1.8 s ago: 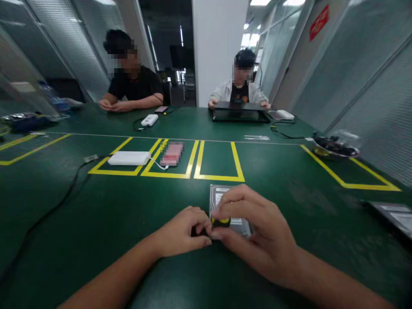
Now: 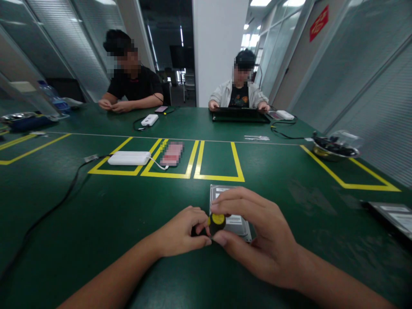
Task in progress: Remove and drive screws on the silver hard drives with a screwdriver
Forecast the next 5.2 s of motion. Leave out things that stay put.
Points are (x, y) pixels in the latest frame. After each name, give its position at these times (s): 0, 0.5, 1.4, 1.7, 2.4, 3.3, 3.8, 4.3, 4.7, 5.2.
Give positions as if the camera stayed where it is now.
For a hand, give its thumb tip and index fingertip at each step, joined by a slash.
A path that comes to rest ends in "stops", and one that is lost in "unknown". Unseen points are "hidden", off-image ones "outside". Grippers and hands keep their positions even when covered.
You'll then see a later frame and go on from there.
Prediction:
black and yellow screwdriver: (217, 223) (218, 221) hidden (286, 209) (290, 201) (295, 199) stops
right hand: (220, 236)/(213, 216) (219, 235)/(213, 208) (301, 207)/(290, 193) (289, 218)/(273, 208) (294, 213)/(291, 203) unknown

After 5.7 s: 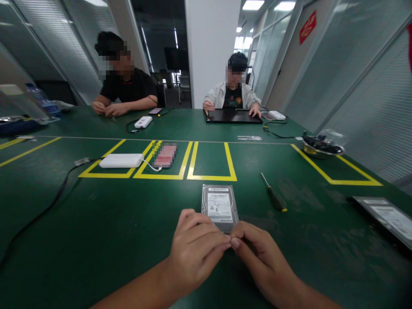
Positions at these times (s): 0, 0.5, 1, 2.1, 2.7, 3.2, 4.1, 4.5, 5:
black and yellow screwdriver: (275, 195) (275, 195) (275, 195) (275, 195) (275, 195) (274, 192) (279, 182) (286, 187) (284, 206)
left hand: (225, 240)/(231, 242) (229, 241)/(234, 242) (226, 238)/(229, 239) (241, 237)/(239, 242) (241, 239)/(237, 244) (241, 238)/(239, 243) (231, 239)/(240, 240) stops
right hand: (232, 238)/(234, 254) (236, 241)/(234, 253) (251, 211)/(248, 216) (254, 210)/(250, 212) (258, 205)/(255, 206) (268, 196)/(271, 189) (281, 190)/(281, 184) (296, 180)/(297, 174) (294, 201)/(295, 179)

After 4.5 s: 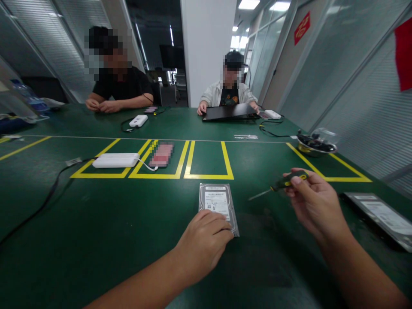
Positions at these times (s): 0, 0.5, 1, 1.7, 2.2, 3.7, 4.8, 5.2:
black and yellow screwdriver: (282, 184) (279, 202) (268, 216) (265, 216) (266, 220) (256, 221) (260, 220) (261, 217)
right hand: (291, 177)/(292, 171) (290, 197)/(290, 176) (275, 218)/(279, 195) (273, 221)/(280, 198) (273, 225)/(280, 204) (268, 224)/(256, 210) (268, 220)/(271, 222) (262, 214)/(271, 215)

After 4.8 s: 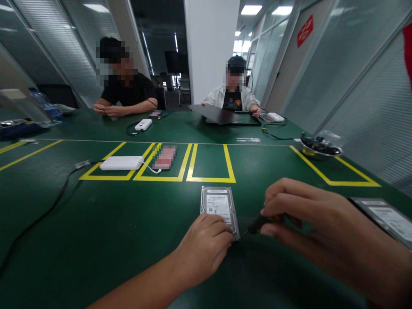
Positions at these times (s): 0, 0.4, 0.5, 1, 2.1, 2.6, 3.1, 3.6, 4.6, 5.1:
right hand: (267, 224)/(270, 226) (261, 218)/(271, 219) (259, 218)/(271, 219) (261, 215)/(270, 221) (272, 220)/(269, 219) (263, 223)/(271, 223) (264, 219)/(263, 220) (263, 218)/(276, 220) (266, 214)/(262, 212) (266, 219)/(261, 217)

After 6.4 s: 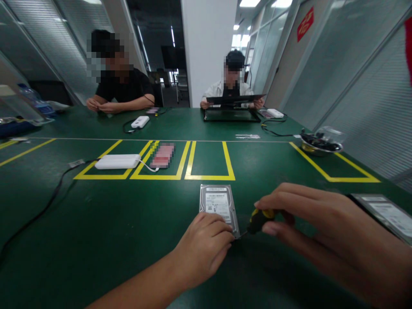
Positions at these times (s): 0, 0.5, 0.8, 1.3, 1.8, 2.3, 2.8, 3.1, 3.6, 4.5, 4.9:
right hand: (271, 220)/(257, 216) (264, 220)/(266, 217) (271, 216)/(260, 216) (268, 215)/(271, 215) (275, 213)/(267, 212) (273, 215)/(270, 212) (276, 214)/(272, 212) (276, 213)/(273, 213) (276, 216)/(270, 213) (280, 218)/(269, 210) (282, 214)/(267, 211)

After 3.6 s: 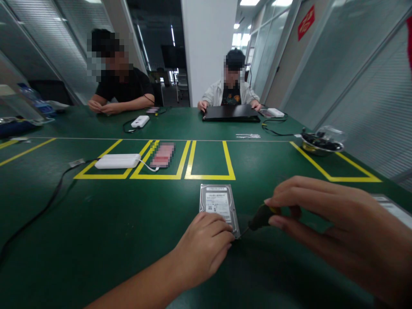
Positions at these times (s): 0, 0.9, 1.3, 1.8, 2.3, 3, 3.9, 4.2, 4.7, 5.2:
right hand: (277, 215)/(271, 213) (281, 217)/(270, 210) (283, 214)/(268, 210) (279, 215)/(272, 210) (282, 214)/(275, 214) (284, 214)/(274, 213) (275, 217)/(268, 217) (277, 214)/(263, 210) (270, 219)/(261, 215) (278, 214)/(257, 211)

